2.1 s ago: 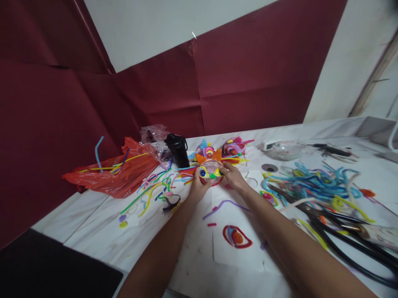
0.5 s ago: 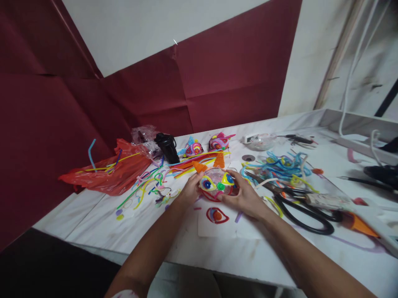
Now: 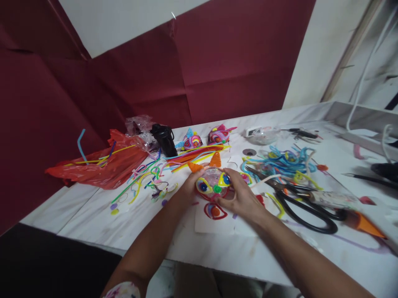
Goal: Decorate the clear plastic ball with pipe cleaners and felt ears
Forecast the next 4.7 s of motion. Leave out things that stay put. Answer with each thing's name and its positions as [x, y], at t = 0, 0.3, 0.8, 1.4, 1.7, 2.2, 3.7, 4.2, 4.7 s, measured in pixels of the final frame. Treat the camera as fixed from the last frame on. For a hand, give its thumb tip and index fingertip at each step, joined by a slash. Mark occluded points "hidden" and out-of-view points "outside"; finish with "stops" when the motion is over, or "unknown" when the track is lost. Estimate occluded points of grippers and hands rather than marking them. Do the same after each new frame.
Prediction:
clear plastic ball with pipe-cleaner face and orange ears: [213, 184] [212, 186] [210, 186] [211, 186] [212, 186] [215, 184] [214, 179] [211, 178] [212, 175]
left hand: [205, 168]/[210, 166] [206, 171]/[210, 166] [207, 171]/[210, 167] [205, 168]/[212, 167] [206, 171]/[212, 167] [205, 170]/[211, 166] [216, 197]/[206, 166] [213, 194]/[207, 162] [213, 189]/[208, 162]
right hand: [216, 197]/[220, 170] [216, 198]/[217, 172] [216, 200]/[213, 172] [218, 200]/[214, 170] [218, 198]/[216, 169] [214, 197]/[226, 165] [213, 193]/[226, 163] [212, 192]/[224, 164] [212, 188]/[226, 162]

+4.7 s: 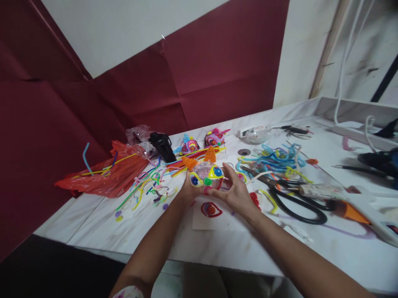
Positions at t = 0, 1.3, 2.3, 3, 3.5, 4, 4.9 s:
clear plastic ball with pipe-cleaner face and orange ears: [206, 176] [197, 170] [210, 174] [214, 172] [217, 173] stops
left hand: [207, 189]/[203, 165] [182, 166]/[197, 163] [200, 172]/[204, 164] [200, 178]/[205, 164] [207, 181]/[205, 165] [205, 180]/[206, 166] [206, 177]/[207, 166]
right hand: [206, 189]/[220, 163] [212, 182]/[214, 166] [210, 184]/[218, 162] [217, 179]/[222, 166] [217, 180]/[222, 167] [217, 180]/[219, 168] [219, 178]/[218, 169]

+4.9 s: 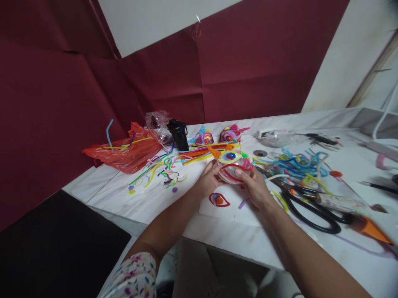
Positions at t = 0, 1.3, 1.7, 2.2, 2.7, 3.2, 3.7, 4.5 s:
right hand: [234, 169]/[233, 162] [232, 170]/[233, 163] [231, 171]/[234, 163] [229, 170]/[238, 159] [229, 170]/[237, 159] [229, 170]/[236, 162] [230, 170]/[233, 163] [226, 166]/[227, 160]

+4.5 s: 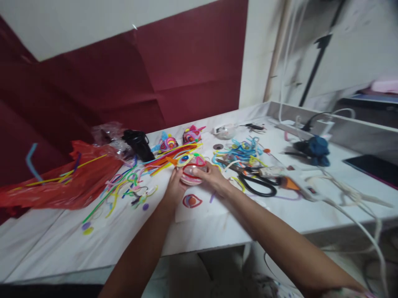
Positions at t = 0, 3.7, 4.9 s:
small white hot glue gun: [274, 172] hidden [211, 181]
left hand: [183, 167]/[186, 160] [179, 168]/[181, 165] [180, 168]/[182, 167]

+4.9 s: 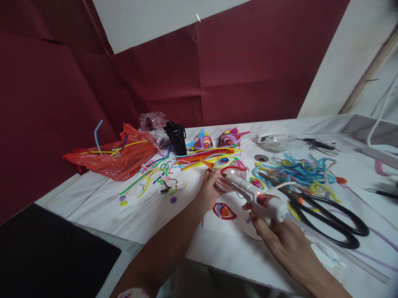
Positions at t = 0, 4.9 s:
clear plastic ball with pipe-cleaner face and orange ears: [231, 172] [241, 177]
small white hot glue gun: [254, 194] [357, 200]
left hand: [219, 169]/[219, 168] [211, 165]/[231, 164]
right hand: [252, 214]/[253, 222] [232, 185]/[248, 169]

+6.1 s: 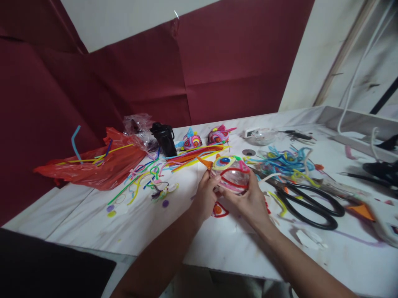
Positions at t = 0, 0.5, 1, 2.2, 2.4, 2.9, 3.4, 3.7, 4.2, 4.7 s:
clear plastic ball with pipe-cleaner face and orange ears: [231, 176] [231, 175] [230, 175] [230, 175] [231, 175] [235, 175] [236, 176] [238, 176] [241, 174] [245, 172]
left hand: [221, 175]/[222, 166] [221, 177]/[222, 167] [221, 178]/[221, 168] [220, 178]/[221, 166] [223, 181]/[221, 165] [227, 197]/[223, 165] [223, 200]/[221, 167] [226, 200]/[223, 167] [229, 201]/[222, 164] [182, 189]/[181, 180]

